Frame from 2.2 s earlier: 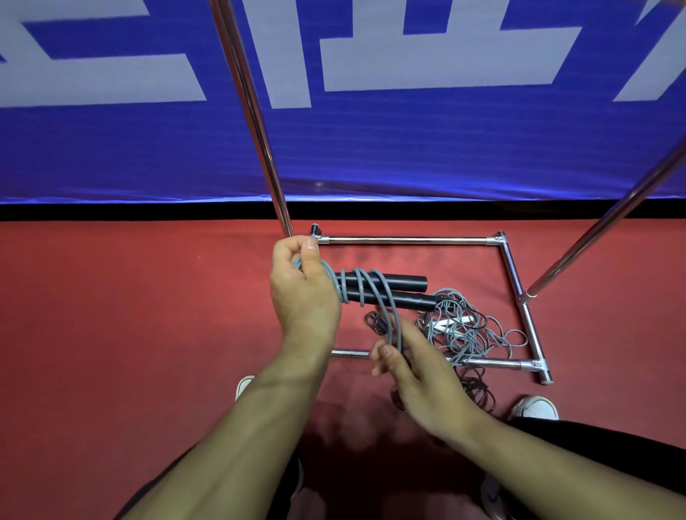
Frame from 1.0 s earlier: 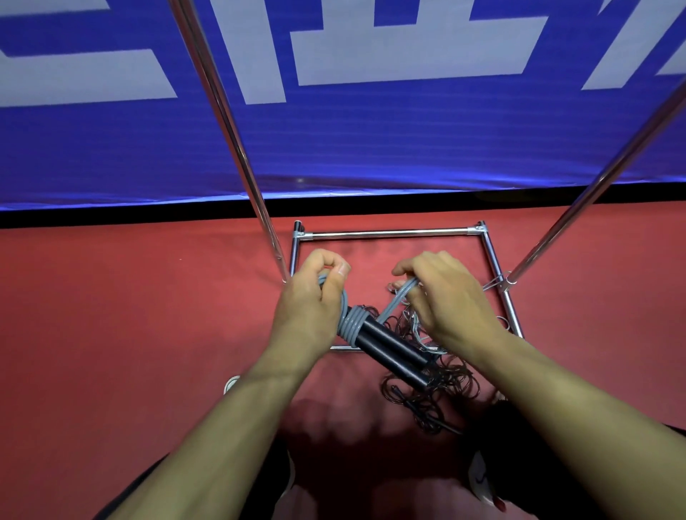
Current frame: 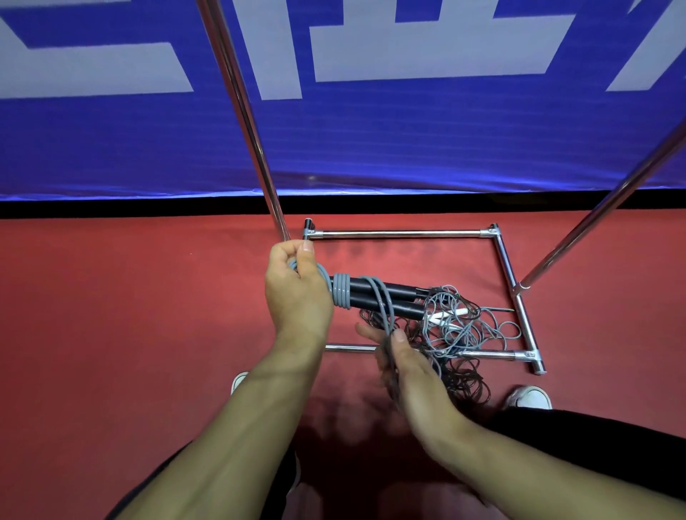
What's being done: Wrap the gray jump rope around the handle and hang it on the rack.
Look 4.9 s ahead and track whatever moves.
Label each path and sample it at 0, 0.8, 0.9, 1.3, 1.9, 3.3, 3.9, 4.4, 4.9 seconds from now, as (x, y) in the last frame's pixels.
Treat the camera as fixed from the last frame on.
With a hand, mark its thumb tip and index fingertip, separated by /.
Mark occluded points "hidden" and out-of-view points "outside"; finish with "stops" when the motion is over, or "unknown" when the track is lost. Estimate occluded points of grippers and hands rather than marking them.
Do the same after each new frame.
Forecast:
gray jump rope with black handles: (352, 293) (368, 317) (359, 309) (348, 281) (344, 280) (379, 304) (376, 330) (356, 293) (349, 287)
left hand: (300, 242)/(308, 249) (338, 256)/(345, 266) (328, 249)/(335, 255) (289, 237)/(297, 240) (287, 239)/(296, 244) (328, 263)/(337, 272) (348, 263)/(352, 274) (300, 246)/(309, 251) (289, 242)/(299, 248)
right hand: (381, 340)/(345, 337) (423, 278)/(421, 272) (422, 286)/(425, 284) (391, 334)/(402, 332) (388, 323)/(369, 333) (384, 297)/(404, 345) (430, 277)/(416, 268) (380, 345)/(379, 324) (374, 351)/(366, 351)

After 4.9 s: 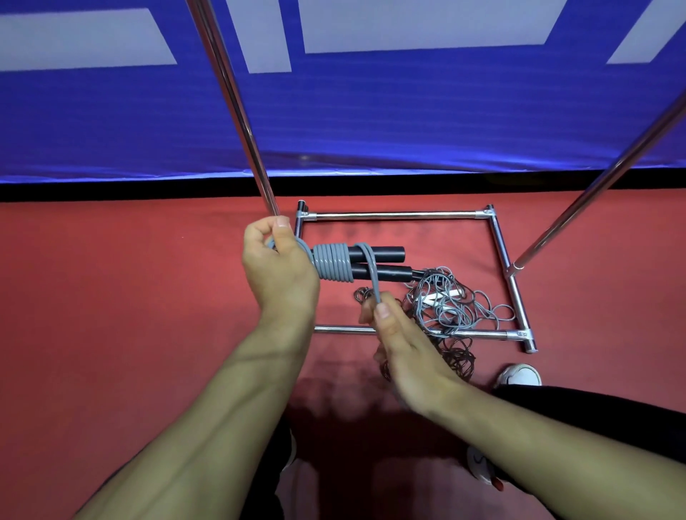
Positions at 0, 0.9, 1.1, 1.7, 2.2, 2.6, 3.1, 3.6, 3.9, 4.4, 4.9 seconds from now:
gray jump rope with black handles: (338, 263) (363, 304) (344, 275) (337, 265) (339, 265) (355, 272) (356, 279) (359, 302) (347, 295) (338, 271) (341, 265)
left hand: (276, 218)/(286, 223) (336, 241)/(342, 251) (293, 224)/(302, 228) (280, 220)/(290, 228) (279, 219)/(289, 225) (295, 229)/(307, 235) (302, 222)/(312, 231) (329, 236)/(334, 245) (307, 229)/(314, 236) (276, 225)/(284, 224) (279, 227)/(288, 234)
right hand: (362, 326)/(355, 328) (428, 239)/(431, 235) (418, 286)/(411, 291) (377, 310)/(360, 308) (380, 287)/(370, 308) (382, 274)/(389, 316) (366, 318)/(345, 312) (398, 272)/(394, 263) (404, 285)/(400, 281) (372, 316)/(382, 295) (368, 302)/(370, 282)

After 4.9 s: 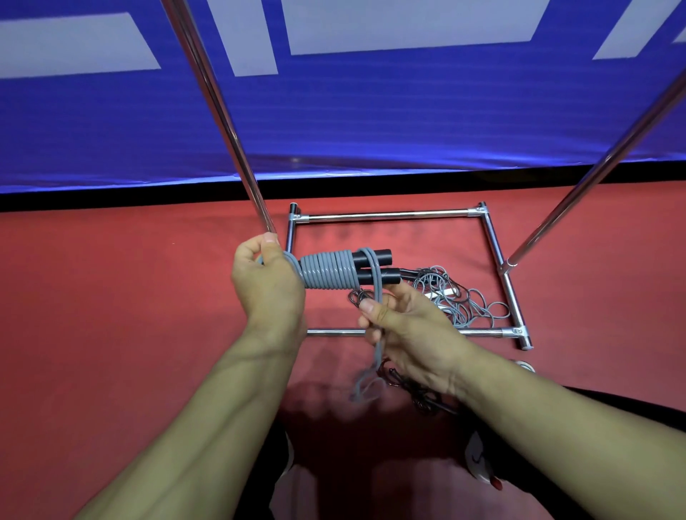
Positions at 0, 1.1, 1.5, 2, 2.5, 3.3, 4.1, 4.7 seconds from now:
gray jump rope with black handles: (330, 270) (347, 292) (344, 294) (330, 268) (333, 269) (334, 263) (343, 306) (334, 276)
left hand: (266, 234)/(276, 240) (296, 228)/(306, 239) (301, 227)/(306, 235) (256, 230)/(263, 233) (261, 231)/(269, 233) (261, 238)/(272, 240) (304, 238)/(308, 251) (260, 226)/(265, 228)
right hand: (359, 307)/(361, 287) (385, 315)/(369, 313) (428, 273)/(415, 263) (387, 294)/(383, 289) (383, 268)/(377, 278) (382, 296)/(393, 292) (415, 283)/(380, 277) (380, 300)/(384, 298)

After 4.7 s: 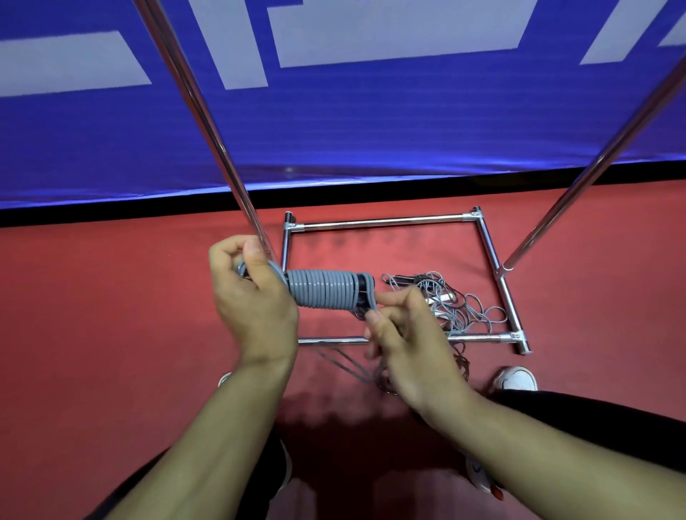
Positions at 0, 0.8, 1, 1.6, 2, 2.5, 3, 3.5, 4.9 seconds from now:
gray jump rope with black handles: (322, 289) (338, 300) (343, 295) (347, 292) (326, 285) (328, 279) (328, 309) (343, 318) (322, 282)
left hand: (246, 242)/(251, 244) (263, 264)/(273, 266) (279, 256)/(289, 262) (288, 255)/(306, 259) (260, 245)/(282, 244) (251, 252)/(275, 249) (275, 247)/(294, 257) (303, 259)/(315, 264) (240, 257)/(262, 253)
right hand: (369, 312)/(373, 311) (378, 282)/(350, 285) (379, 276)/(371, 300) (380, 274)/(374, 311) (351, 324)/(369, 336) (365, 313)/(338, 320) (385, 328)/(371, 335) (399, 304)/(397, 292) (377, 323)/(380, 325)

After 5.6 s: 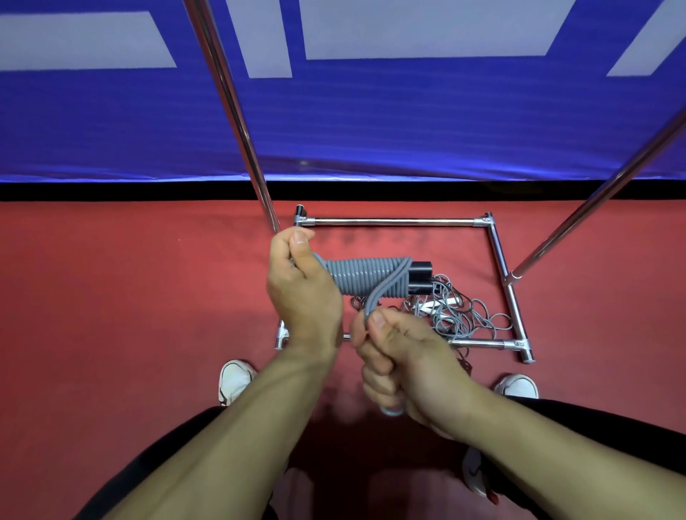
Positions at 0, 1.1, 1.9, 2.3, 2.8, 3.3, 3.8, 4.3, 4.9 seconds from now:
gray jump rope with black handles: (366, 277) (495, 427) outside outside outside outside (544, 498) outside outside
left hand: (292, 238)/(310, 236) (476, 299)/(501, 324) outside/(561, 479) (558, 482)/(530, 477) (538, 480)/(504, 455) (504, 477)/(509, 449) (501, 478)/(519, 469) (433, 414)/(455, 422) (473, 438)/(458, 432)
right hand: (370, 316)/(361, 343) (511, 350)/(483, 343) outside/(607, 440) (580, 513)/(535, 474) (556, 494)/(504, 453) (552, 482)/(543, 480) (527, 510)/(503, 455) (502, 472)/outside (495, 391)/(470, 424)

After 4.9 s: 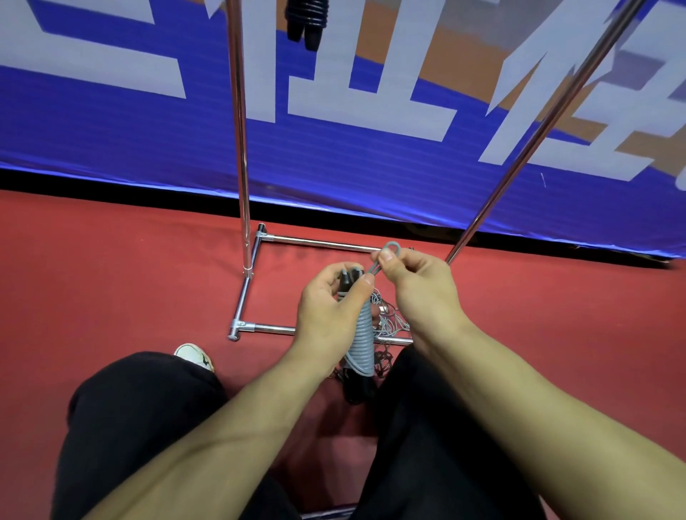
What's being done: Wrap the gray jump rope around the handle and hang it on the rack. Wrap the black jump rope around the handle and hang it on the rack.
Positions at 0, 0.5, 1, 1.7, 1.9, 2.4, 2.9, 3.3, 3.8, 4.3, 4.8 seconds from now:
gray jump rope with black handles: (360, 338) (402, 295) (432, 156) outside outside outside stops
black jump rope: (319, 310) (319, 310) (319, 310) (319, 310) (319, 310) (319, 310) (319, 310) (319, 310) (306, 311) (325, 223) outside
left hand: (372, 275)/(366, 273) (438, 233)/(436, 219) (492, 32)/(492, 48) outside outside (364, 53)/(372, 39) (316, 242)/(323, 236) (303, 301)/(312, 295) (298, 310)/(303, 306) (287, 243)/(294, 235) (324, 52)/(345, 40)
right hand: (381, 250)/(370, 257) (438, 195)/(425, 213) (489, 11)/(480, 26) outside outside (382, 80)/(374, 85) (357, 236)/(349, 242) (331, 301)/(327, 303) (317, 311)/(317, 308) (321, 232)/(320, 230) outside

